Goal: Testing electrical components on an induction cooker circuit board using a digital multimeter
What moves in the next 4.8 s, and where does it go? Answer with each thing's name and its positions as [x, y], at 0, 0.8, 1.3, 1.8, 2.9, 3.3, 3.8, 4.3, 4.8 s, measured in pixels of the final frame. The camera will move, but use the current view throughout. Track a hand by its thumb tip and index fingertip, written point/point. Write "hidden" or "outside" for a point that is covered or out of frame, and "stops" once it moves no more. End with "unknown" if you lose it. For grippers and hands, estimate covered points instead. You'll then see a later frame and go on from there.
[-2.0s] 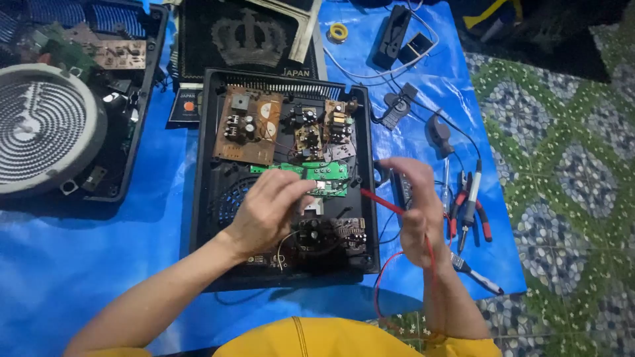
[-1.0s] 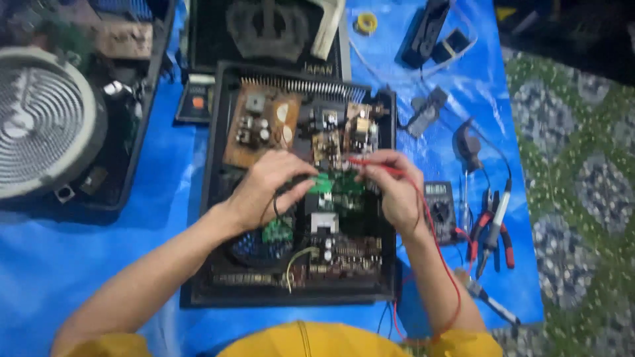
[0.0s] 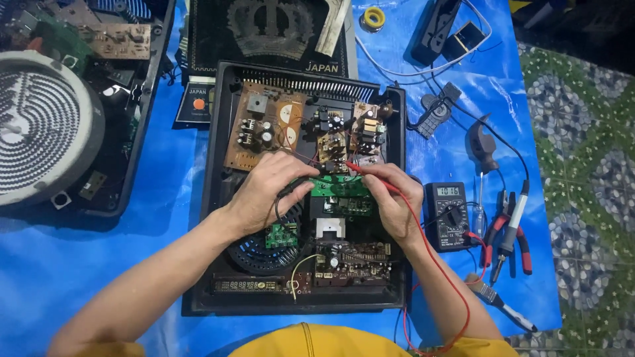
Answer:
red multimeter probe: [372, 177] [367, 181] [355, 183] [370, 181] [373, 181] [372, 179] [371, 182] stops
right hand: [364, 174]/[361, 170] [363, 178]/[357, 175] [354, 183]/[347, 176] [369, 174]/[360, 174] [373, 174]/[363, 173] [371, 174]/[362, 171] [367, 175]/[360, 173] [361, 179]/[356, 172] [360, 180]/[357, 173]

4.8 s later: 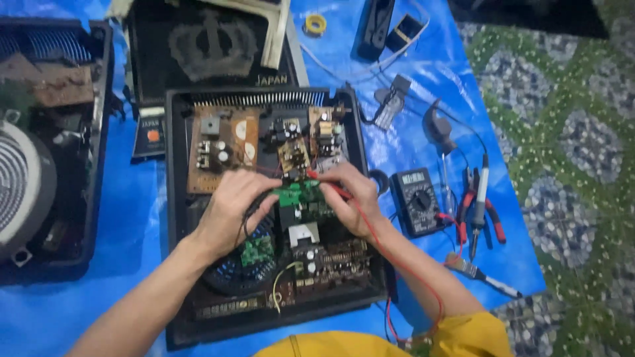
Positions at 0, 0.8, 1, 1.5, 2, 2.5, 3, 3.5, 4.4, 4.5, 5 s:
red multimeter probe: [328, 183] [334, 183] [332, 179] [333, 202] [344, 196] [336, 203] [330, 204] [323, 200] [324, 203] [324, 203] [318, 195]
black multimeter probe: [265, 194] [258, 198] [257, 200] [268, 230] [266, 209] [264, 207] [255, 204] [256, 207] [263, 214] stops
left hand: [277, 198]/[282, 185] [277, 198]/[275, 189] [275, 198]/[273, 189] [285, 231]/[285, 218] [280, 213]/[281, 201] [277, 211]/[279, 199] [269, 204]/[273, 192] [271, 204]/[272, 196] [277, 212]/[280, 204] stops
right hand: [323, 183]/[318, 177] [325, 181]/[321, 176] [324, 180]/[322, 174] [326, 199]/[321, 196] [342, 192]/[335, 190] [335, 199]/[327, 198] [327, 202]/[320, 200] [319, 196]/[311, 194] [323, 196]/[316, 198] [322, 198]/[315, 198] [317, 188]/[309, 190]

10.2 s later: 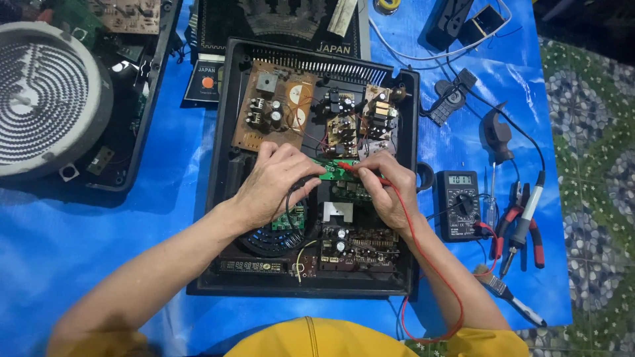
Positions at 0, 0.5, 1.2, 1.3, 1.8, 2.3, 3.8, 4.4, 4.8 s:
red multimeter probe: [363, 174] [363, 173] [364, 174] [364, 173] [362, 174] [362, 174] [387, 161] [383, 165] [379, 169]
right hand: [362, 168]/[354, 168] [362, 168]/[356, 169] [363, 167]/[354, 166] [362, 167]/[354, 167] [362, 169]/[355, 169] [362, 169]/[354, 169] [385, 156]/[381, 157] [378, 158]/[373, 156] [369, 162]/[367, 162]

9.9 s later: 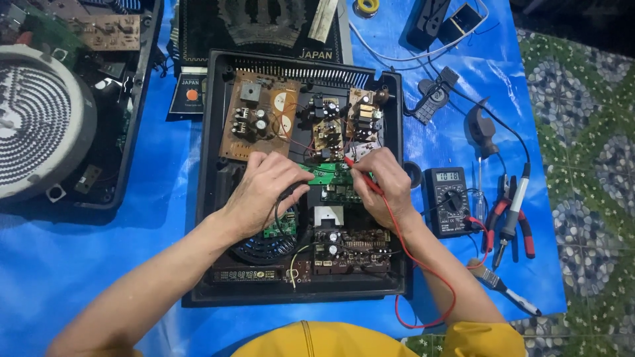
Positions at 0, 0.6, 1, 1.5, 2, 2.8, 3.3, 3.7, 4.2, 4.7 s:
red multimeter probe: [363, 176] [364, 174] [363, 174] [365, 174] [364, 174] [363, 174] [366, 170] [372, 165] [370, 165] [385, 163]
right hand: [352, 168]/[352, 169] [354, 165]/[353, 168] [352, 167]/[351, 170] [354, 166]/[352, 168] [353, 167]/[352, 170] [353, 167]/[351, 169] [352, 166]/[353, 162] [359, 160]/[354, 157] [360, 160]/[357, 159] [382, 154]/[376, 158]

